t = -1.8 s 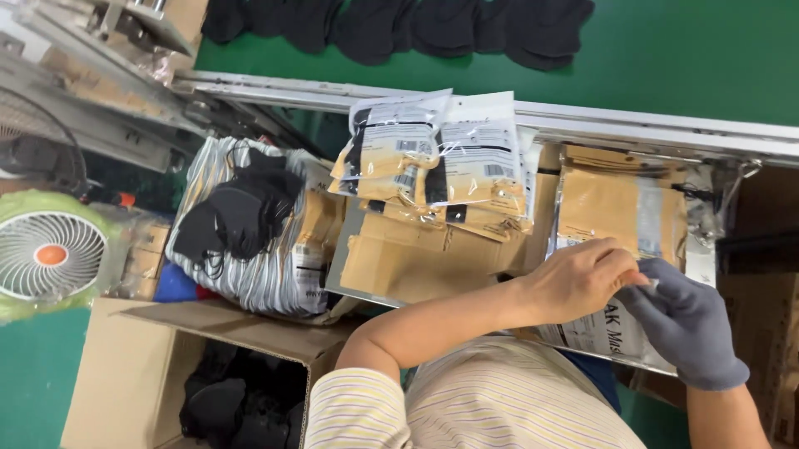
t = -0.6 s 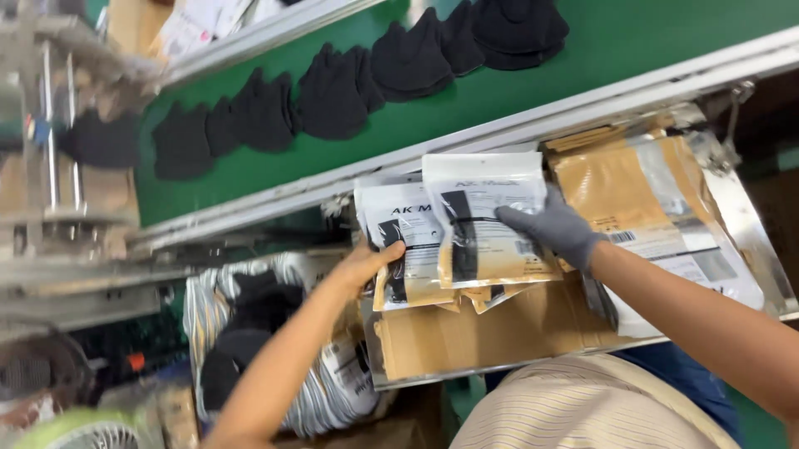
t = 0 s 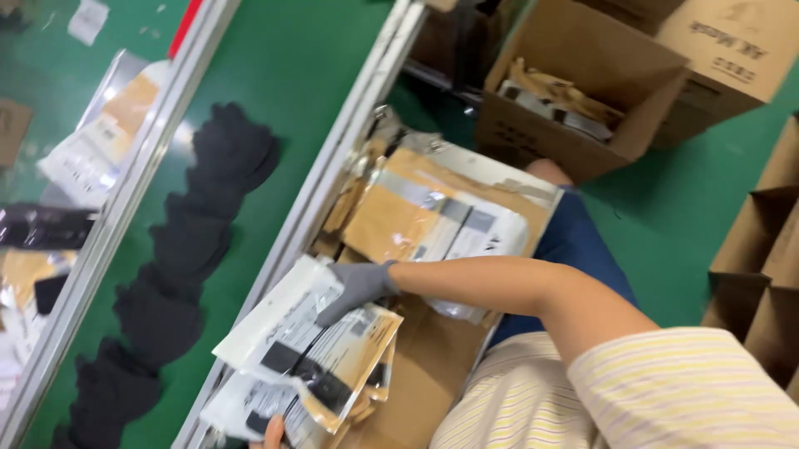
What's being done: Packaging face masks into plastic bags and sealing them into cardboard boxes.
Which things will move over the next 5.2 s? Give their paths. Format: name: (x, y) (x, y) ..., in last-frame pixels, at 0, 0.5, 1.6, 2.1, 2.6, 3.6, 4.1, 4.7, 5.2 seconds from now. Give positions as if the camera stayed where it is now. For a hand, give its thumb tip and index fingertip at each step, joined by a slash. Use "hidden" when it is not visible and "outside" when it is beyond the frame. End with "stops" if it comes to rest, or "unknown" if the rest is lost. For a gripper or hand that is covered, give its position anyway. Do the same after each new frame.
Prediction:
filled AK Mask bag: (310, 339) (436, 204) (638, 140) hidden hidden hidden hidden hidden hidden
stack of filled mask bags: (290, 374) (394, 176) (606, 128) (583, 96) (577, 114) (552, 194) stops
bunch of black masks: (187, 249) (187, 249) (187, 249) (187, 249) (248, 153) (297, 163) (399, 210) (401, 243) (443, 192)
right hand: (323, 325)/(311, 299) (499, 189)/(471, 132) (586, 172)/(598, 129) (546, 123)/(539, 80) unknown

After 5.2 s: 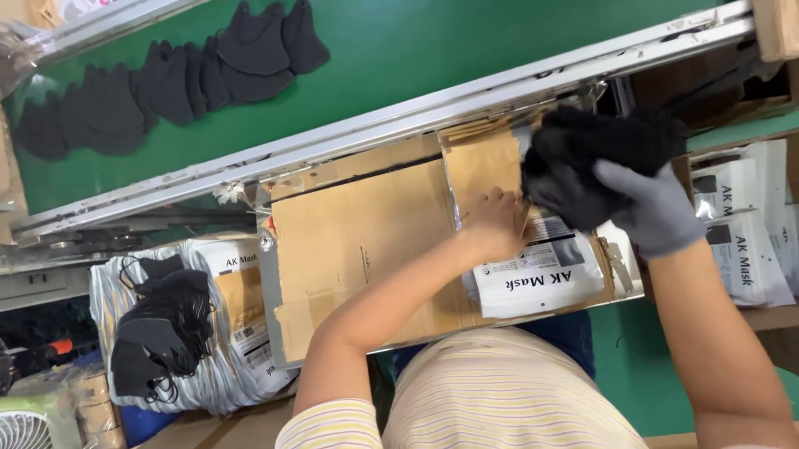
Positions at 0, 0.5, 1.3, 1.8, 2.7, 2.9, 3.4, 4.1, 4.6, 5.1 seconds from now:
bunch of black masks: (597, 160) (561, 231) (603, 152) (514, 202) (562, 215) (529, 224) (530, 233) hidden hidden hidden
yellow rubber band: hidden (526, 151) (528, 22) stops
AK Mask plastic bag: (524, 231) (524, 231) (524, 231) (493, 209) (478, 195) (462, 208) (466, 245) (483, 280) (312, 230) (315, 234)
bunch of black masks: (175, 81) (175, 81) (175, 81) (175, 81) (175, 81) (175, 81) (175, 81) (175, 81) (175, 81) (301, 24)
left hand: (526, 234)/(518, 216) (507, 117)/(504, 122) (501, 217)/(510, 200) (500, 265)/(496, 265) (511, 230)/(519, 204) (506, 239)/(512, 207) (529, 263)/(527, 222) (489, 239)/(481, 236) (324, 236)/(295, 213) (217, 105)/(172, 65)
right hand: (598, 171)/(593, 132) (568, 244)/(559, 203) (576, 176)/(586, 152) (522, 230)/(505, 187) (542, 221)/(532, 212) (511, 246)/(507, 221) (512, 282)/(499, 261) (491, 252)/(485, 240) (566, 200)/(570, 184) outside

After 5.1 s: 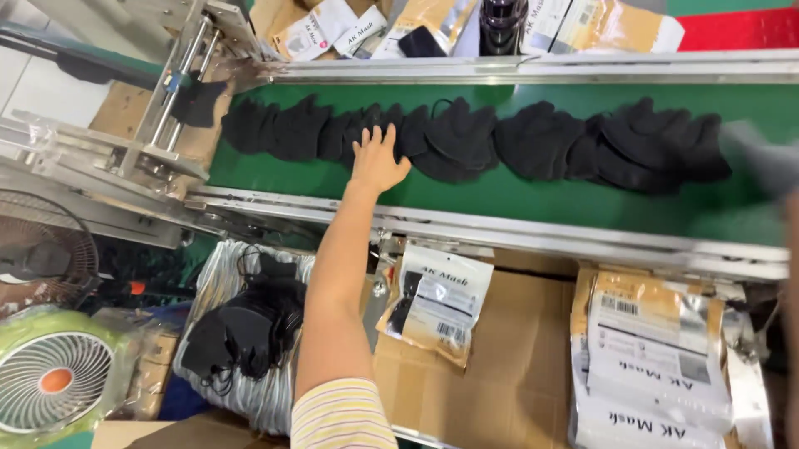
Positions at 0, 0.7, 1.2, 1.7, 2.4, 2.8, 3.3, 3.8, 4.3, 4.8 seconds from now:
bunch of black masks: (537, 143) (516, 145) (620, 198) (708, 335) (656, 340) (698, 353) (738, 379) (728, 395) (702, 417) hidden
AK Mask plastic bag: (652, 343) (652, 343) (652, 343) (652, 343) (652, 343) (604, 324) (611, 318) (664, 360) (638, 400) (578, 446)
left hand: (403, 162)/(387, 121) (485, 182)/(478, 143) (515, 184)/(515, 151) (672, 368)/(657, 267) (614, 355)/(659, 280) (581, 365)/(578, 365) (626, 380)/(650, 361) (687, 407)/(696, 388) outside/(705, 442) outside
right hand: (685, 140)/(725, 124) (555, 154)/(607, 129) (623, 204)/(643, 174) (707, 378)/(744, 322) (632, 371)/(643, 304) (646, 375)/(652, 326) (745, 405)/(742, 350) (688, 405)/(678, 394) outside/(643, 434) outside/(610, 428)

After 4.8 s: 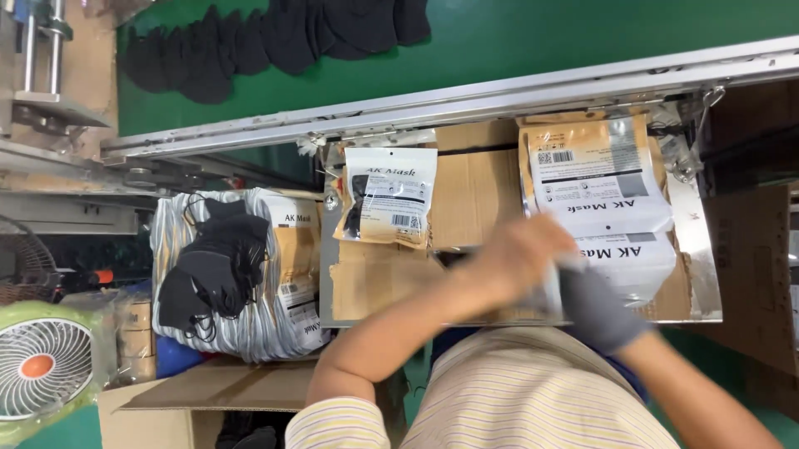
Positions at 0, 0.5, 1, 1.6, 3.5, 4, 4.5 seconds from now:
AK Mask plastic bag: (524, 274) (504, 217) (459, 191) stops
bunch of black masks: (275, 37) (275, 37) (275, 37) (275, 37) outside outside outside
left hand: (572, 270)/(576, 268) (481, 165)/(484, 156) (663, 66)/(655, 48) outside (276, 71)/(238, 22) (318, 27)/outside (408, 8)/outside
right hand: (551, 293)/(560, 262) (558, 250)/(571, 250) (684, 81)/(700, 74) (656, 64)/(668, 34) unknown

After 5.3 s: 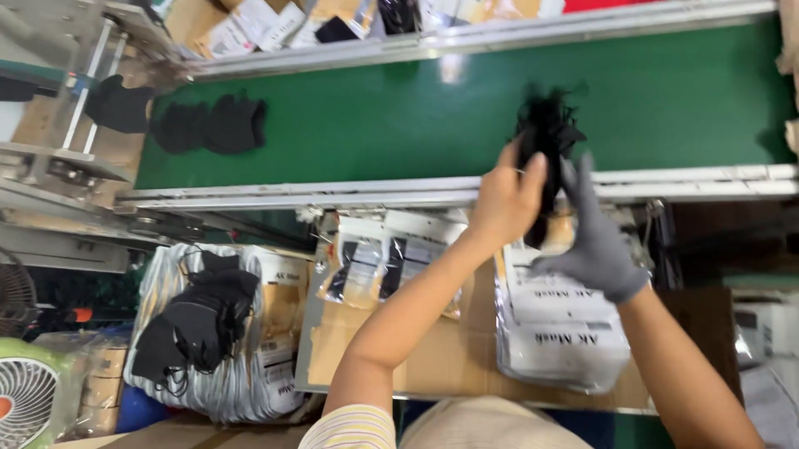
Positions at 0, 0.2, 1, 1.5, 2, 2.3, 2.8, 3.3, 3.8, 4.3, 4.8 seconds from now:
bunch of black masks: (544, 156) (588, 219) (559, 263) (585, 263) (604, 312) (624, 284) (546, 348) hidden hidden hidden hidden
AK Mask plastic bag: (549, 281) (549, 281) (549, 281) (555, 279) (551, 246) (549, 250) (525, 356) (563, 365) (397, 262) (411, 189) (411, 189)
cardboard box: (737, 362) (737, 362) (737, 362) (737, 362) (737, 362) (737, 362) (737, 362) (737, 362) (737, 362) (737, 362) (735, 339)
left hand: (547, 164)/(537, 135) (556, 247)/(527, 154) (536, 286)/(547, 210) (543, 302)/(546, 299) (567, 260)/(562, 261) (564, 290)/(575, 267) (557, 315)/(567, 297) (567, 334)/(563, 320) (377, 232)/(367, 218) (651, 225)/(661, 193) (757, 371)/(787, 304)
right hand: (540, 224)/(580, 148) (591, 245)/(612, 196) (546, 274)/(546, 239) (573, 289)/(576, 245) (597, 307)/(592, 288) (580, 281)/(573, 277) (506, 373)/(498, 344) (559, 342)/(560, 315) (524, 306)/(528, 299) outside/(798, 410) (744, 382)/(745, 376)

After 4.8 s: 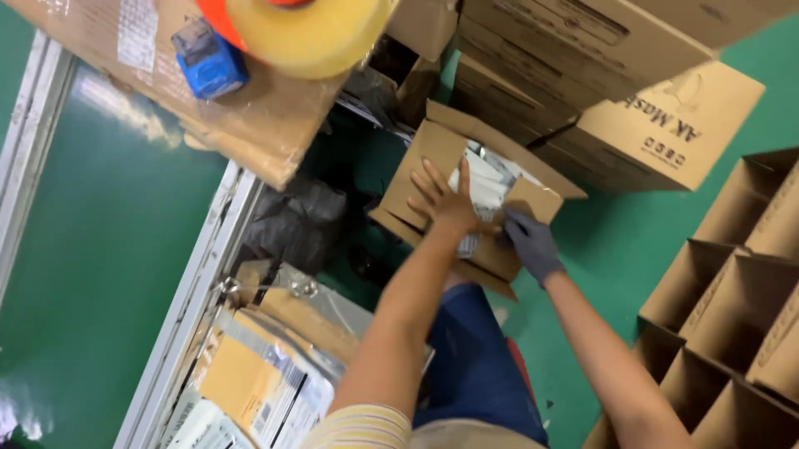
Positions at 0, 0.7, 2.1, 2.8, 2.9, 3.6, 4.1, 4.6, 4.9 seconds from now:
cardboard box: (477, 200) (468, 217) (482, 201) (469, 219) (469, 219) (506, 228) (486, 207) (476, 198) (463, 203)
orange tape dispenser: (297, 25) (297, 25) hidden (493, 219) (492, 220) (492, 215) (510, 222) (590, 286) (597, 306)
left hand: (500, 229)/(459, 155) (414, 258)/(371, 206) (439, 177)/(424, 163) (449, 173)/(456, 191) (444, 173)/(452, 190) (448, 184)/(436, 179) (434, 169)/(428, 166) (530, 272)/(538, 225) (522, 270)/(544, 246)
right hand: (512, 224)/(510, 212) (465, 202)/(490, 158) unknown

